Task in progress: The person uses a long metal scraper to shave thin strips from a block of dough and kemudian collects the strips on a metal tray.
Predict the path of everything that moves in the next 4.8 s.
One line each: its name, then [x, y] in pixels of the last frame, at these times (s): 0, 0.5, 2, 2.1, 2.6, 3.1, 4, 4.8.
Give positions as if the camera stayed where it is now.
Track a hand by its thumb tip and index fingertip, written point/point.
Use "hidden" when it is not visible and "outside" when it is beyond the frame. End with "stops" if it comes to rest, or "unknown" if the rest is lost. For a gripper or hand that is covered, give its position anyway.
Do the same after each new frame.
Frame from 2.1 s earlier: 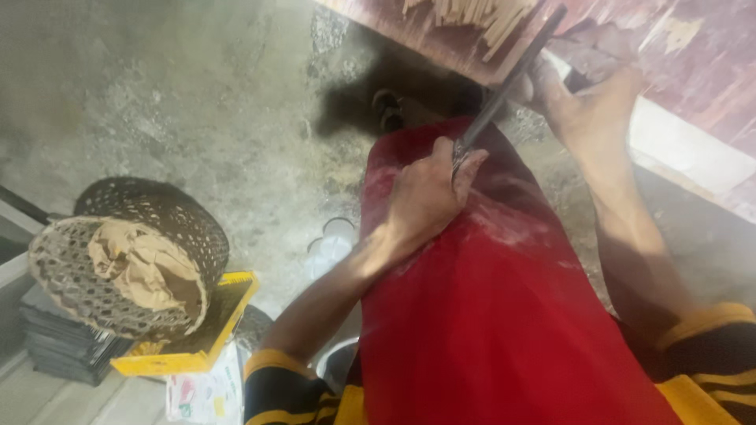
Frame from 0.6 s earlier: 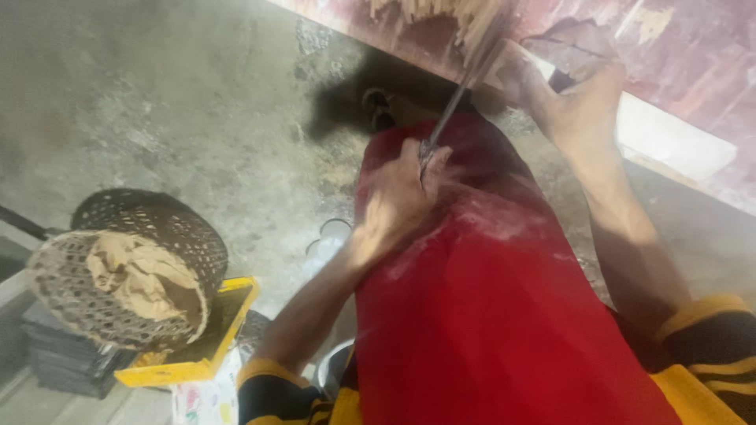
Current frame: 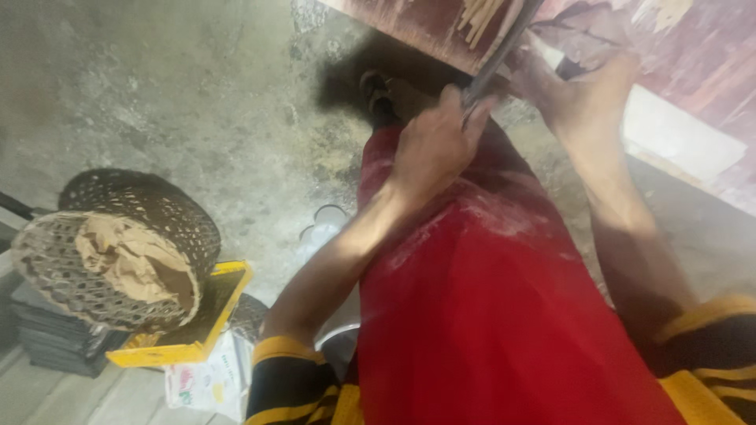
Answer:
long metal knife: [502, 50] [519, 58] [501, 66] [501, 69] [476, 78] [506, 42] stops
left hand: [478, 121]/[454, 130] [487, 129]/[460, 134] [475, 141]/[448, 150] [481, 130]/[453, 142] [454, 152]/[435, 160] [478, 122]/[451, 129] stops
right hand: [525, 54]/[529, 35] [566, 47]/[578, 28] [542, 49]/[538, 29] [539, 49]/[537, 28] [533, 52]/[535, 32] [534, 48]/[536, 27] [529, 56]/[540, 32] [528, 63]/[534, 40]

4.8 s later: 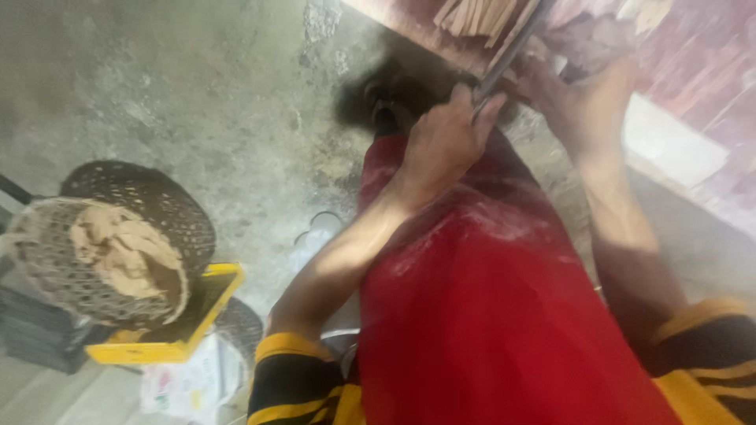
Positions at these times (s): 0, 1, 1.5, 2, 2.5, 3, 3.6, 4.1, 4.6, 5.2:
long metal knife: [510, 50] [503, 85] [512, 76] [484, 79] [501, 77] [501, 74] [517, 52] [520, 69] [515, 59] [520, 72]
left hand: [485, 120]/[460, 131] [476, 139]/[452, 141] [481, 147]/[453, 155] [464, 151]/[444, 157] [484, 131]/[461, 146] [474, 141]/[448, 150] [498, 117]/[469, 129] [477, 149]/[453, 156] [489, 127]/[464, 140] [490, 145]/[459, 153]
right hand: [535, 65]/[541, 44] [542, 70]/[545, 49] [547, 59]/[547, 43] [538, 66]/[548, 40] [544, 65]/[544, 57] [546, 64]/[558, 46] [541, 60]/[547, 51] [546, 63]/[546, 46] [551, 66]/[554, 44] [559, 55]/[556, 33]

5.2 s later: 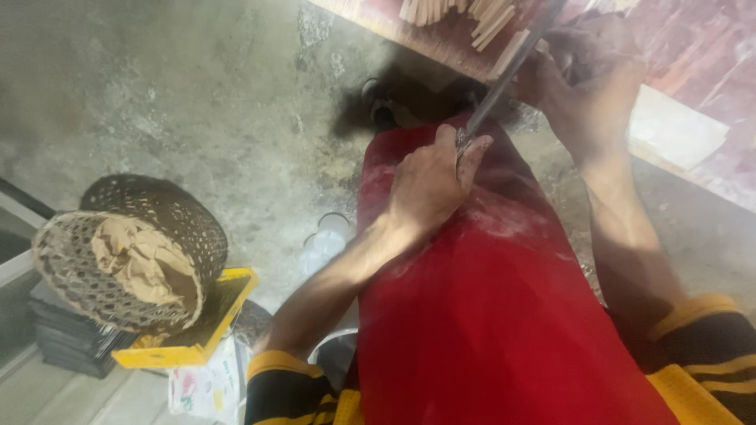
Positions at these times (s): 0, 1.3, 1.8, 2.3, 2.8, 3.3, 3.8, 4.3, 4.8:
long metal knife: [508, 73] [506, 59] [514, 77] [508, 70] [494, 82] [501, 72] [499, 84] [520, 61] [517, 76]
left hand: [481, 149]/[452, 157] [486, 125]/[462, 136] [481, 151]/[456, 157] [496, 123]/[471, 138] [467, 151]/[441, 156] [483, 132]/[461, 147] [471, 152]/[446, 158] [496, 127]/[466, 139] [479, 158]/[454, 166]
right hand: [546, 55]/[542, 33] [533, 72]/[537, 60] [544, 64]/[544, 53] [538, 65]/[545, 50] [533, 67]/[543, 57] [533, 65]/[538, 49] [546, 66]/[552, 53] [542, 72]/[543, 60] [552, 72]/[557, 56]

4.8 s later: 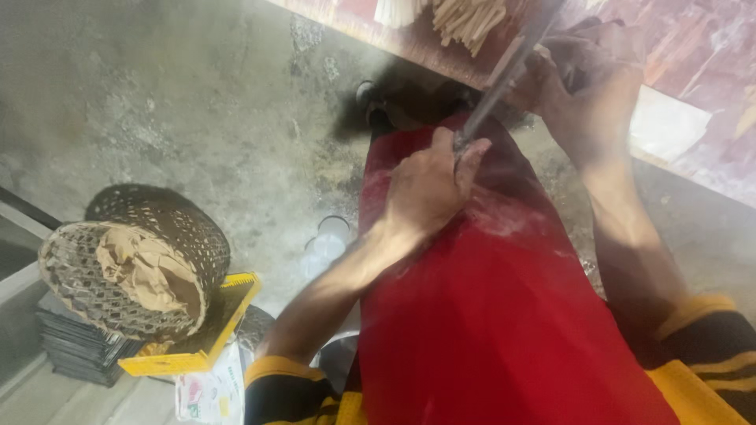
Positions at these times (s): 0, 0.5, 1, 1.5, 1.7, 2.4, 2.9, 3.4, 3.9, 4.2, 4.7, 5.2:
long metal knife: [506, 76] [511, 63] [509, 85] [500, 104] [505, 95] [501, 109] [382, 25] outside outside stops
pile of dough strips: [451, 19] [451, 19] [451, 19] [451, 19] [451, 19] [451, 19] [451, 19] [451, 19] [530, 13] outside outside [594, 42]
left hand: [471, 157]/[448, 167] [485, 132]/[462, 146] [478, 160]/[453, 170] [481, 139]/[456, 146] [471, 160]/[449, 170] [487, 149]/[462, 158] [354, 67]/[334, 55] outside [474, 20]/outside outside [358, 1]/outside [530, 41]/[525, 6]
right hand: [540, 70]/[544, 54] [527, 68]/[534, 53] [543, 75]/[543, 55] [537, 76]/[542, 57] [542, 73]/[547, 54] [540, 78]/[556, 61] [561, 94]/[657, 28] [548, 144]/[670, 68] [538, 101]/[605, 18] outside outside [672, 43]/outside

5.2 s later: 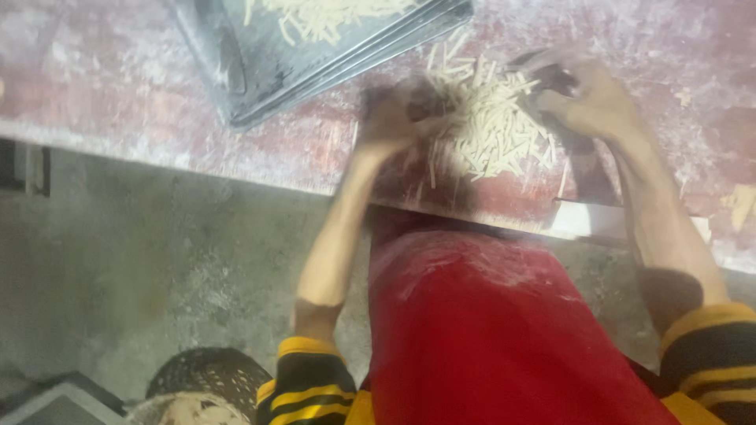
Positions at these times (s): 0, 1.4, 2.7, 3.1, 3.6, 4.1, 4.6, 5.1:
pile of dough strips: [490, 116] [483, 93] [516, 94] [520, 72] [489, 104] [471, 79] [485, 93] [485, 93]
left hand: [451, 123]/[445, 109] [444, 101]/[438, 99] [509, 43]/[508, 17] [540, 68]/[532, 30] [410, 151]/[396, 155] [488, 127]/[478, 84] [434, 71]/[435, 63] [417, 98]/[407, 65]
right hand: [523, 102]/[529, 77] [537, 82]/[536, 63] [534, 121]/[571, 83] [548, 69]/[563, 40] [548, 73]/[545, 69] [479, 110]/[490, 72] [550, 50]/[551, 35] [534, 144]/[537, 129]

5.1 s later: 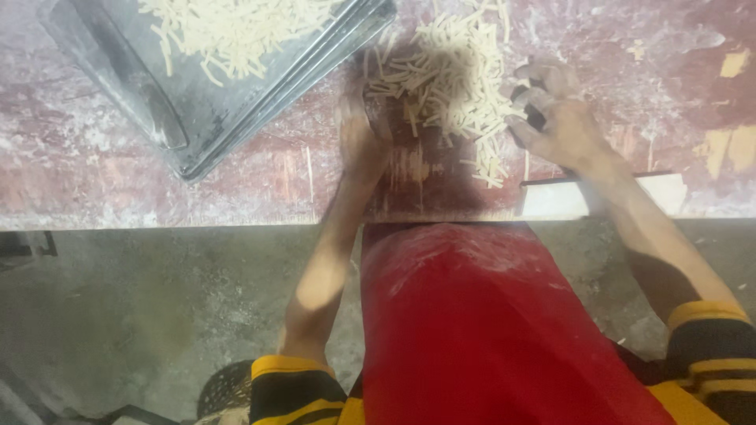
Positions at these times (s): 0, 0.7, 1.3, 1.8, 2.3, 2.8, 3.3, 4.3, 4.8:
pile of dough strips: [451, 80] [494, 21] outside outside outside stops
small handful of dough strips: hidden hidden hidden [508, 91] [508, 91] [508, 91] [464, 79] [486, 26] outside
left hand: [381, 97]/[366, 64] outside outside outside outside [422, 87]/[410, 65] [442, 97]/[413, 42] [480, 14]/outside outside
right hand: [512, 124]/[512, 107] outside outside outside unknown

